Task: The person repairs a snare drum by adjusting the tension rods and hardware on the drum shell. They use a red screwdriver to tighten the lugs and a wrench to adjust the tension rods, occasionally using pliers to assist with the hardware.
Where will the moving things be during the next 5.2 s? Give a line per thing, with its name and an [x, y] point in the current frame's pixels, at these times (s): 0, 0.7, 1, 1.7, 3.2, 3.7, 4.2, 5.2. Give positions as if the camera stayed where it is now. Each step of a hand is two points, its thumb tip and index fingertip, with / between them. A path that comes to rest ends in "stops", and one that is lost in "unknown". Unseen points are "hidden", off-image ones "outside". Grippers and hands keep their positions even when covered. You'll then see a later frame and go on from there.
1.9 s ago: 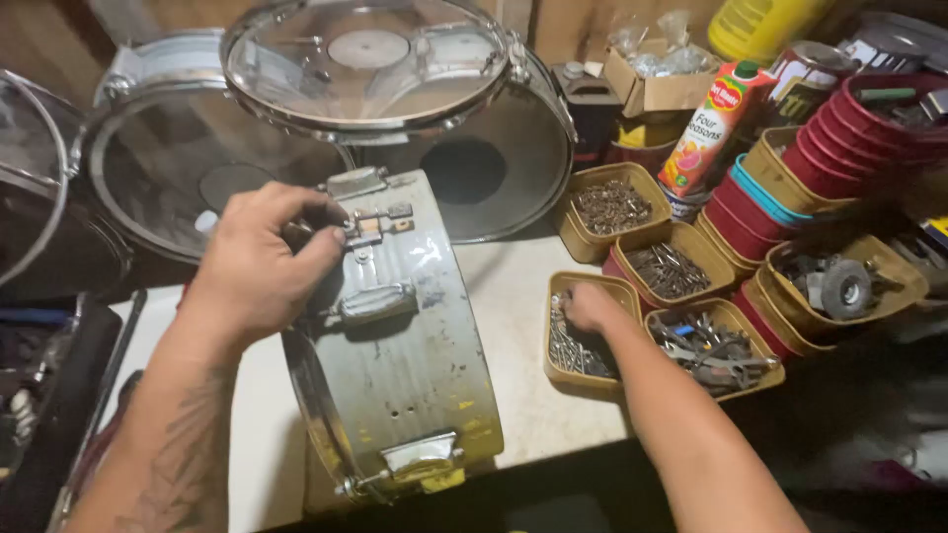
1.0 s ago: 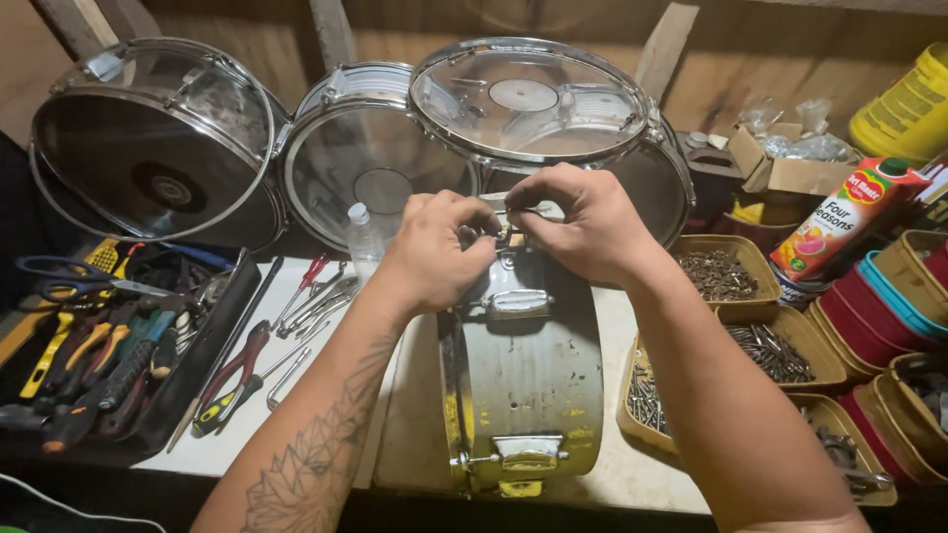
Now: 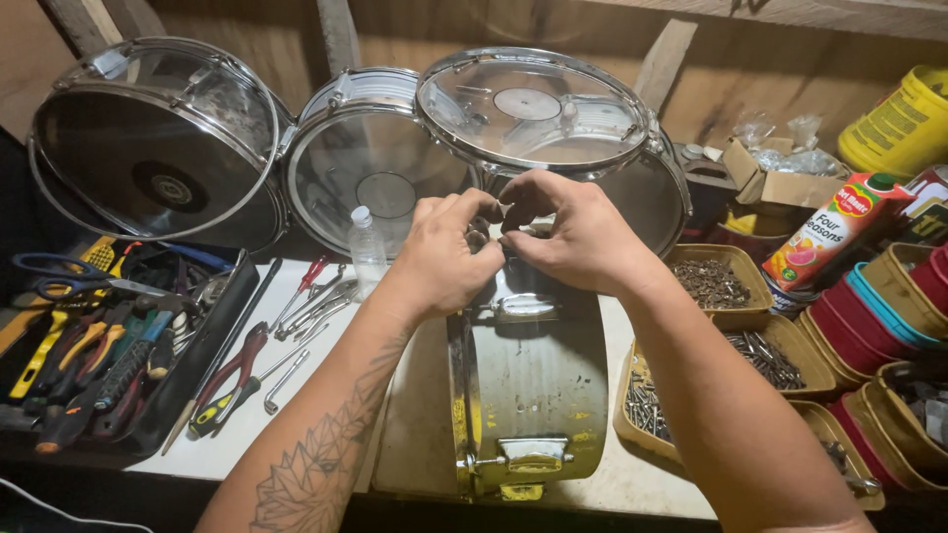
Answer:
left hand: [496, 247]/[499, 216] [495, 247]/[504, 234] [495, 248]/[504, 236] [489, 218]/[502, 225] [491, 215]/[498, 230] [489, 213]/[500, 231] [491, 218]/[502, 229] [485, 219]/[497, 217]
right hand: [507, 240]/[498, 204] [510, 238]/[498, 187] [533, 234]/[520, 193] [499, 289]/[496, 297] [517, 273]/[512, 272] [506, 271]/[504, 263] [504, 266]/[518, 256] [515, 239]/[486, 190]

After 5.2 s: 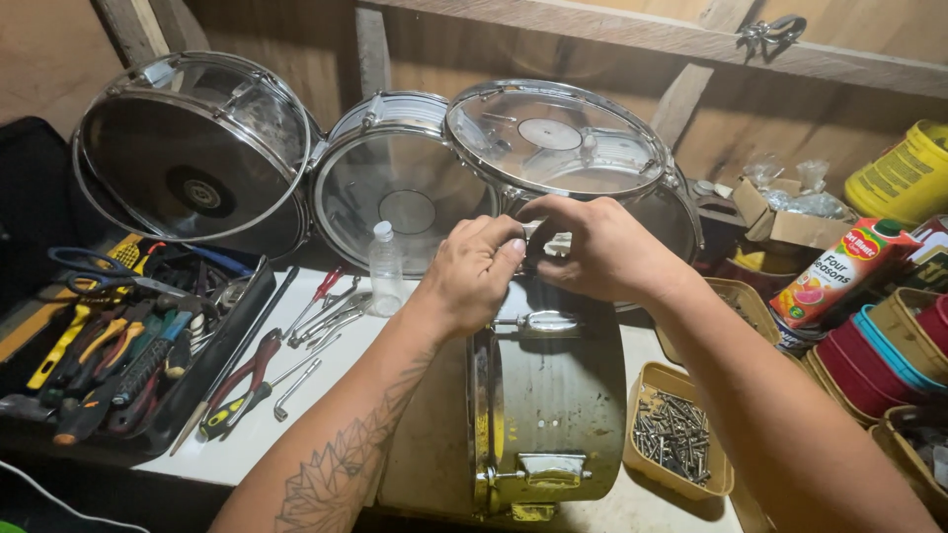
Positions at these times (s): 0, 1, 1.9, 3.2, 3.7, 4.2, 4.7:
red-handled screwdriver: [320, 293] [320, 293] [320, 293] [320, 293] [311, 277] [190, 293] [340, 323]
left hand: [516, 243]/[526, 241] [519, 256]/[532, 253] [521, 248]/[531, 237] [287, 314]/[294, 313] [297, 304]/[286, 299] [207, 286]/[191, 283] [313, 245]/[330, 308]
right hand: [542, 263]/[517, 215] [542, 253]/[523, 216] [533, 265]/[524, 214] [529, 259]/[527, 219] [529, 262]/[528, 214] [535, 257]/[528, 222] [537, 254]/[533, 244]

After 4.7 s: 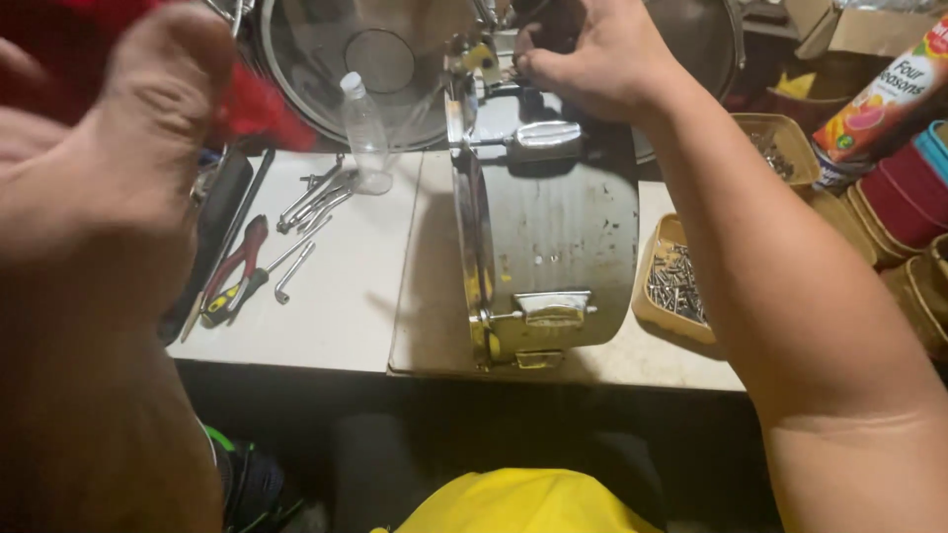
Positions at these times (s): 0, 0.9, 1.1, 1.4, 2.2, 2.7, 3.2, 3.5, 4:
red-handled screwdriver: [237, 101] [436, 181] [477, 183] [473, 178] [466, 148] [454, 151] [442, 150] [435, 153] [432, 147]
left hand: [219, 39]/[263, 127] [443, 181]/[376, 169] [478, 211]/[438, 195] [468, 214]/[449, 216] [466, 215]/[445, 176] [464, 217]/[441, 184] stops
right hand: [532, 58]/[525, 41] [532, 53]/[524, 39] [531, 52]/[515, 19] [529, 48]/[516, 11] [528, 57]/[516, 12] [529, 55]/[510, 12] [541, 46]/[514, 12] [540, 53]/[507, 47] [532, 63]/[526, 60]

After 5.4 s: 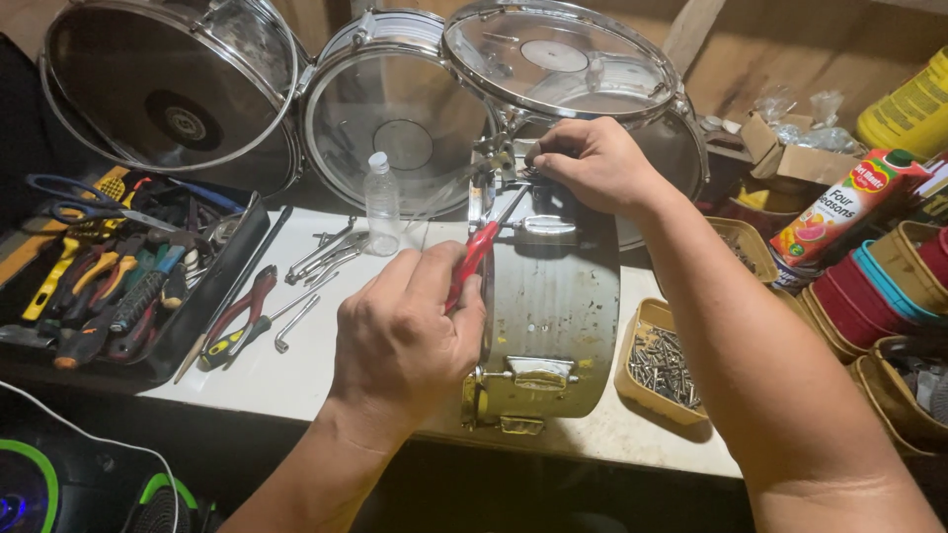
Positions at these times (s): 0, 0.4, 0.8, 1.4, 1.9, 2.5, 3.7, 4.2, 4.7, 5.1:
grey snare drum with yellow paint patches: [542, 284] [542, 284] [542, 284] [542, 284] [542, 284] [542, 284] [553, 259] [555, 269] [547, 273] [546, 265]
red-handled screwdriver: [481, 246] [488, 245] [485, 246] [483, 246] [484, 245] [486, 246] [552, 298] [562, 318] [558, 315] [555, 311]
pliers with dark red handles: [240, 315] [240, 315] [240, 315] [240, 315] [240, 315] [240, 315] [240, 315] [240, 315] [240, 315] [252, 292]
left hand: [467, 283]/[465, 254] [477, 282]/[471, 248] [481, 283]/[465, 250] [478, 282]/[464, 252] [477, 285]/[463, 253] [478, 286]/[464, 252] [605, 359]/[559, 306] [485, 397]/[468, 373] [292, 349]/[287, 342] [258, 313]/[243, 295]
right hand: [538, 160]/[536, 163] [540, 158]/[534, 163] [540, 160]/[534, 166] [540, 138]/[541, 145] [531, 144]/[531, 134] [526, 163]/[549, 165] [531, 307]/[533, 282] [517, 309]/[541, 286] [522, 312]/[538, 292] [518, 308]/[536, 282]

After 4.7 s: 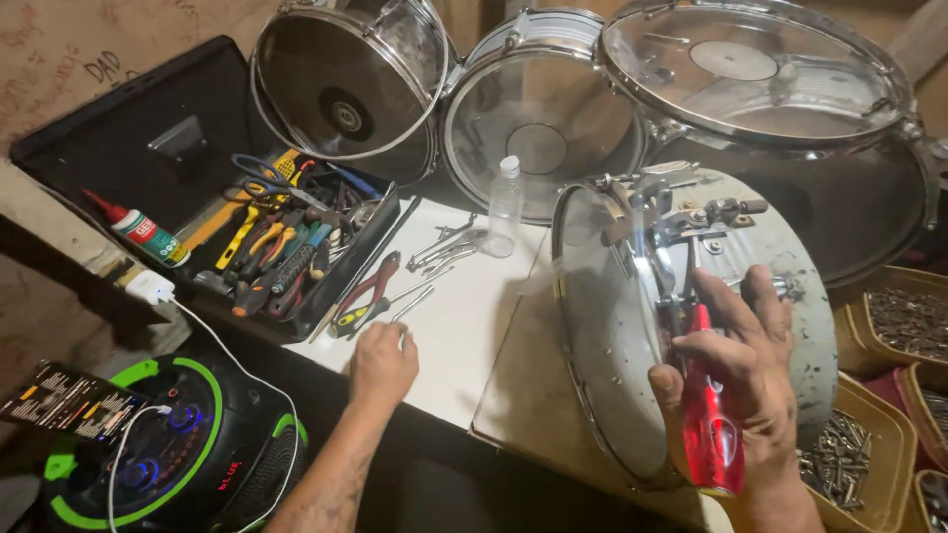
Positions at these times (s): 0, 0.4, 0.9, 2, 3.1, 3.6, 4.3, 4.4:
grey snare drum with yellow paint patches: [693, 326] [696, 314] [701, 307] [742, 290] [777, 301] [778, 303] [768, 298] [769, 297]
pliers with dark red handles: [366, 293] [382, 274] [384, 267] [392, 221] [752, 114] [470, 255] [500, 367] [504, 366]
left hand: [407, 336]/[403, 328] [384, 297]/[373, 278] [393, 291]/[383, 280] [393, 240]/[374, 257] [618, 98]/[582, 109] [429, 274]/[407, 279] [473, 365]/[449, 356] [477, 356]/[452, 353]

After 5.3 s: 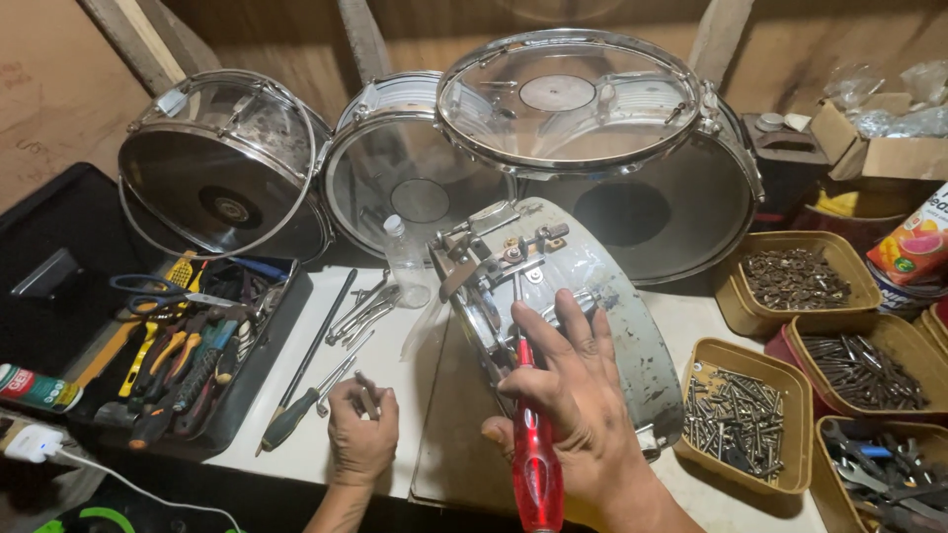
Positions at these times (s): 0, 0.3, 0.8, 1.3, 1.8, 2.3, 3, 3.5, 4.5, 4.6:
pliers with dark red handles: [366, 400] [383, 388] [278, 194] [521, 102] [504, 121] [510, 122] [495, 138] [476, 132] [485, 127] [489, 127]
left hand: [390, 395]/[366, 388] [411, 393]/[402, 398] [328, 175]/[270, 95] [535, 124]/[490, 33] [524, 125]/[479, 61] [527, 125]/[462, 69] [505, 118]/[511, 95] [501, 88]/[484, 56] [503, 89]/[470, 70] [485, 100]/[490, 67]

